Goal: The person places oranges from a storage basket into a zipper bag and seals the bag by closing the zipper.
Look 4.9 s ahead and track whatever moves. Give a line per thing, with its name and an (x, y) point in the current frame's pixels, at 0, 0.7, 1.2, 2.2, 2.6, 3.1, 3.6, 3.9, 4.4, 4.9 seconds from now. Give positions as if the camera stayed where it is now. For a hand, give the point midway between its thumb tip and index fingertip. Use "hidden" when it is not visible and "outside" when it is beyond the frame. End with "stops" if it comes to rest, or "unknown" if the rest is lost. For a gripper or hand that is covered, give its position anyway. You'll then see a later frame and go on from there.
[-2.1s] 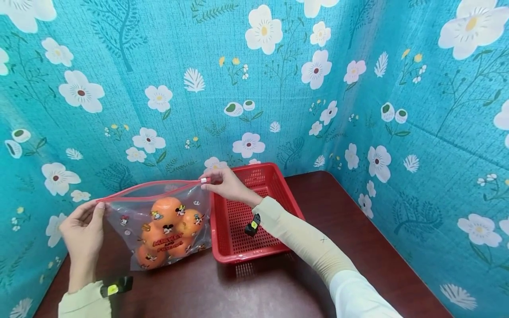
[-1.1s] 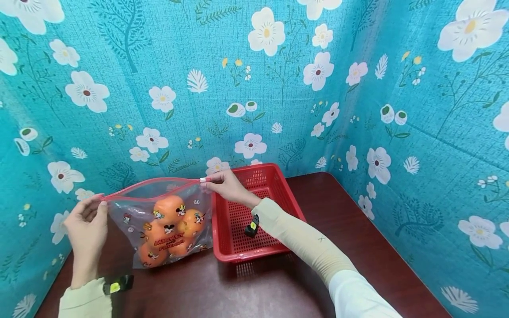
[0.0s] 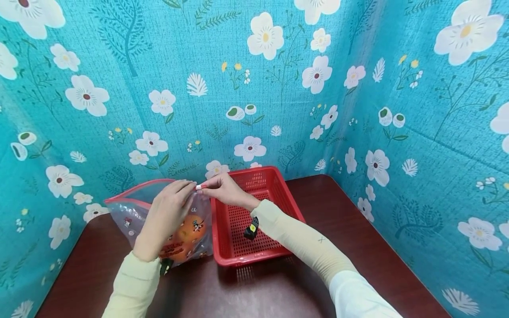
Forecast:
clear zipper bag of oranges: (165, 223) (166, 224) (165, 225) (164, 229) (162, 230) stops
left hand: (200, 192) (201, 194) (197, 195) (181, 199) (174, 199) (165, 203) (156, 206) (146, 208) (136, 210) (128, 211)

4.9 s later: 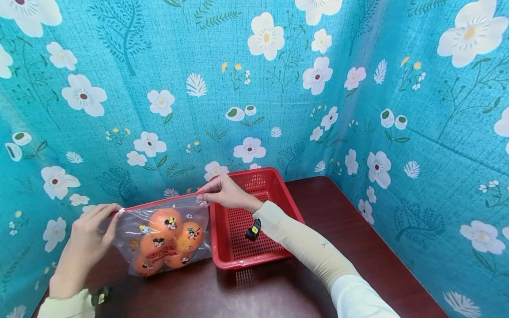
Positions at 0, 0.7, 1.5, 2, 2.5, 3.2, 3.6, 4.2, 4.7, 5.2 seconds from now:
clear zipper bag of oranges: (159, 235) (160, 235) (160, 234) (161, 234) (162, 235) (153, 256) (153, 249) (159, 246) (160, 244) (161, 238)
left hand: (125, 213) (109, 215) (95, 215) (108, 220) (109, 221) (91, 235) (99, 227) (114, 219) (118, 218) (119, 217)
right hand: (201, 198) (204, 198) (205, 197) (207, 196) (207, 200) (200, 212) (198, 204) (199, 198) (199, 195) (199, 189)

